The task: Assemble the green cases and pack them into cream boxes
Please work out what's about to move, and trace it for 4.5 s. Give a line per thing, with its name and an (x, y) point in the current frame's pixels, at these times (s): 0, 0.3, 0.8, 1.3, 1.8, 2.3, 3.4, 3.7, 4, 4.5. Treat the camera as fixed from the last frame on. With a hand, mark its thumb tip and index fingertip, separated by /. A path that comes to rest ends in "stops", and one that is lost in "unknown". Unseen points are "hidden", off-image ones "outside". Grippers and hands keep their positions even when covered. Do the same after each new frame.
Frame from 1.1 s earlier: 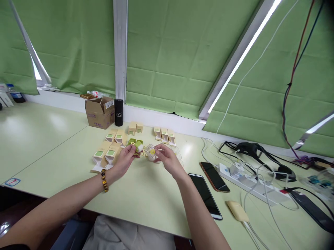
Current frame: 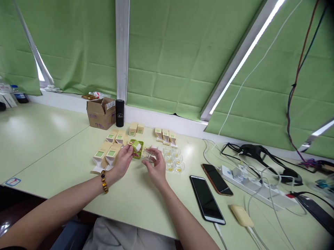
green case lid with cream ring: (136, 147) (136, 147) (140, 148) (142, 151) (144, 152) (147, 151) (145, 150) (145, 151) (147, 152) (149, 152)
left hand: (135, 146)/(136, 148) (135, 147)/(137, 144) (138, 151)/(141, 143) (141, 154)/(144, 145) (142, 156)/(145, 146) (144, 157)/(140, 144) (144, 154)/(142, 147) (145, 155)/(142, 149) (141, 154)/(142, 150) (141, 154)/(141, 147)
right hand: (144, 159)/(150, 150) (143, 159)/(147, 151) (150, 154)/(150, 151) (149, 154)/(149, 151) (149, 154)/(149, 151) (151, 154)/(153, 150) (149, 156)/(149, 148) (140, 162)/(148, 147) (143, 158)/(149, 148) (156, 152)/(148, 152)

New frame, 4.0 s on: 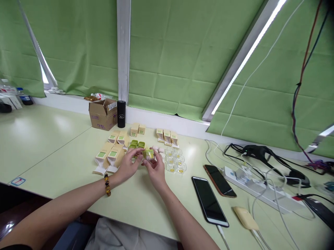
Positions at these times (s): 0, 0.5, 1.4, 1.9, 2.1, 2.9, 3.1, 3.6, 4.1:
green case lid with cream ring: (149, 153) (150, 152) (146, 153) (147, 171) (147, 172) stops
clear plastic case base: (149, 157) (151, 158) (148, 158) (147, 176) (147, 178) stops
cream box with green label: (160, 135) (160, 135) (160, 135) (160, 135) (160, 135) (156, 132) (155, 129) (138, 142) (143, 146)
left hand: (143, 155)/(144, 150) (142, 155)/(142, 148) (146, 160)/(144, 148) (148, 180)/(152, 170) (148, 181)/(152, 172) (143, 154)/(145, 152) (138, 146)/(140, 143) (135, 143)/(141, 141) (141, 150)/(139, 139)
right hand: (144, 159)/(150, 148) (158, 152)/(149, 153) (150, 163)/(154, 152) (168, 147)/(163, 144) (164, 147)/(160, 145) (157, 138)/(156, 138) (154, 142)/(152, 139) (143, 172)/(141, 174) (158, 159)/(159, 151)

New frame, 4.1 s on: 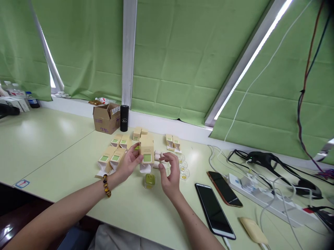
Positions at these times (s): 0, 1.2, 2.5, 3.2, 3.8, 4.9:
cream box with green label: (147, 151) (154, 172) (153, 160) stops
left hand: (143, 155)/(142, 143) (144, 169)/(149, 167) (148, 168)/(151, 155) (148, 165)/(151, 157) (149, 167)/(151, 158) (150, 172)/(151, 153)
right hand: (161, 164)/(162, 156) (161, 172)/(161, 168) (160, 169)/(156, 158) (156, 169)/(157, 158) (157, 166)/(156, 159) (158, 167)/(157, 157)

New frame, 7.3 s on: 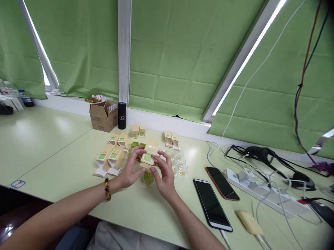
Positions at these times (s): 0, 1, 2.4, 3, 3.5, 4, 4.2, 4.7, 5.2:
green case lid with cream ring: (149, 176) (149, 176) (149, 176) (149, 175) (152, 171) (160, 164) (161, 162) (163, 160) (158, 162)
clear plastic case base: (148, 183) (148, 183) (148, 183) (148, 181) (150, 176) (154, 164) (155, 163) (158, 162) (151, 162)
cream box with green label: (149, 156) (149, 155) (146, 144) (140, 149) (145, 157) (149, 171) stops
left hand: (146, 168)/(146, 153) (146, 167)/(146, 153) (143, 156)/(143, 147) (141, 153)/(138, 146) (142, 162)/(142, 151) (147, 175)/(148, 162) (147, 175)/(148, 158) (149, 167)/(154, 164) (145, 167)/(149, 156)
right hand: (153, 167)/(152, 156) (151, 168)/(152, 156) (148, 178)/(143, 165) (151, 178)/(150, 169) (150, 178)/(150, 168) (158, 168)/(160, 158) (159, 166)/(160, 156) (163, 164)/(164, 154) (157, 167)/(160, 157)

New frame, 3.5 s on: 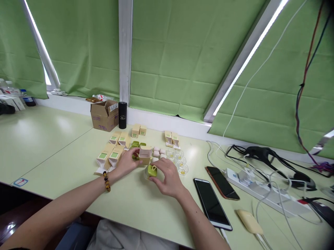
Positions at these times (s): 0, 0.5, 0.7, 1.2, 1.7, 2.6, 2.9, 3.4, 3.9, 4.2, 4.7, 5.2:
green case lid with cream ring: (152, 170) (160, 163) (161, 161) (164, 159) (158, 161) (150, 167) (149, 169) (149, 170) (149, 170) (149, 170) hidden hidden
clear plastic case base: (150, 175) (154, 163) (155, 162) (158, 161) (151, 161) hidden hidden hidden hidden hidden hidden hidden
cream box with green label: (146, 156) (150, 170) (150, 171) (150, 172) stops
left hand: (143, 161)/(142, 151) (147, 174)/(148, 161) (147, 174)/(148, 157) (149, 166)/(155, 163) (146, 166)/(150, 156) (141, 168)/(150, 153) (142, 168)/(150, 153) (142, 169)/(150, 153) (143, 162)/(149, 153) (147, 164)/(148, 154) (146, 165)/(147, 157) (142, 167)/(146, 164)
right hand: (150, 177)/(150, 167) (158, 167)/(160, 157) (160, 165)/(161, 155) (163, 163)/(164, 154) (157, 166)/(161, 156) (154, 167)/(151, 167) (153, 166)/(150, 167) (151, 167)/(148, 168) (159, 161)/(158, 157) (155, 163)/(157, 157) (152, 165)/(155, 157) (154, 168)/(152, 161)

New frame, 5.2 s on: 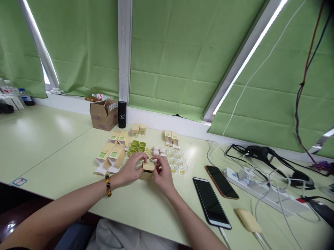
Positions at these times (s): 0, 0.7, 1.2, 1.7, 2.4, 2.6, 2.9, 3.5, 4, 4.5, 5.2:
cream box with green label: (148, 172) (147, 173) (146, 173) (147, 174) (147, 172) (148, 171) (149, 170) (149, 170) (150, 168) (151, 168) (144, 132)
left hand: (142, 167)/(146, 164) (144, 167)/(145, 167) (142, 169)/(142, 170) (142, 170)/(142, 172) (142, 165)/(145, 166) (139, 162)/(144, 164) (139, 166)/(139, 170) (139, 164)/(141, 168) (141, 162)/(145, 160) (148, 172)/(157, 160) (142, 135)/(148, 129)
right hand: (154, 168)/(152, 160) (153, 170)/(152, 169) (153, 172)/(151, 173) (153, 174)/(151, 175) (154, 176)/(152, 175) (156, 175)/(154, 169) (159, 167)/(156, 162) (158, 171)/(155, 163) (162, 165)/(160, 157) (166, 162)/(165, 155) (164, 164)/(164, 156)

